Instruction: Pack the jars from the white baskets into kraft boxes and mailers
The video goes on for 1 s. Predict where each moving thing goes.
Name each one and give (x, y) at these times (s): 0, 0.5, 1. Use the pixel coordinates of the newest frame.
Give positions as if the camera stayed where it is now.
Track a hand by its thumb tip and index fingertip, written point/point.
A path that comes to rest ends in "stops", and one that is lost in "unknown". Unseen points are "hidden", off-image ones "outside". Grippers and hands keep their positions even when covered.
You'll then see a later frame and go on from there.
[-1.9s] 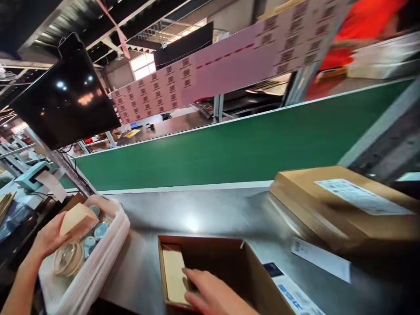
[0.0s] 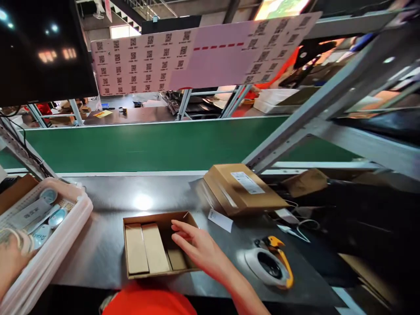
bundle of wooden hoops: hidden (13, 241) (136, 236)
right hand: (174, 233)/(169, 222) (172, 239)/(164, 232) (154, 262)/(154, 215)

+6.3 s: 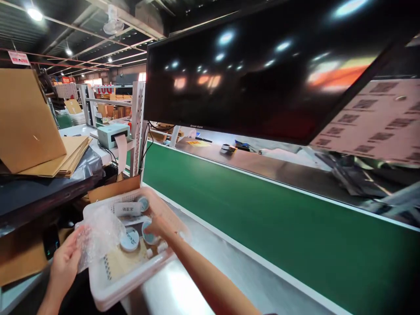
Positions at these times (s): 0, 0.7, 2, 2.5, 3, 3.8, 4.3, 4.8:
bubble wrap pouch: (98, 234) (83, 263) outside outside outside outside outside outside
round blue-lidded jar: (129, 239) (128, 234) outside outside outside outside hidden hidden
left hand: (82, 241)/(84, 226) (83, 235)/(81, 243) unknown
right hand: (145, 228)/(149, 228) (124, 223)/(128, 221) outside outside outside outside (147, 203)/(146, 204) (153, 208)/(156, 205)

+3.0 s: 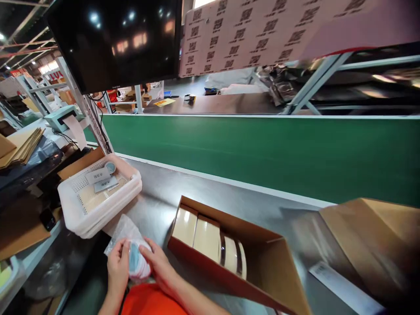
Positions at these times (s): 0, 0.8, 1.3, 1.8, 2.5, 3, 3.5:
bubble wrap pouch: (129, 245) (131, 240) (131, 239) (131, 239) (140, 239) (142, 243) (140, 239)
round blue-lidded jar: (136, 260) (132, 243) hidden hidden hidden hidden hidden
small blue-lidded jar: (110, 167) (110, 167) (111, 170) (112, 167) (148, 249) (143, 249) hidden
left hand: (130, 240)/(132, 242) (121, 234)/(126, 238) unknown
right hand: (140, 245)/(139, 242) (142, 236)/(138, 233) (106, 166)/(106, 167) (111, 168)/(114, 165) (155, 258)/(150, 249) (147, 250)/(147, 253) (142, 248)/(145, 241)

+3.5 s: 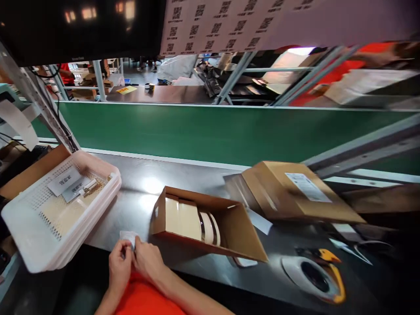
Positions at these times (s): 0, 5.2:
bundle of wooden hoops: (209, 228) (226, 236)
bubble wrap pouch: (129, 241) (299, 242)
left hand: (130, 244)/(130, 244) (223, 249)/(241, 242)
right hand: (132, 250)/(133, 240) (311, 241)/(290, 223)

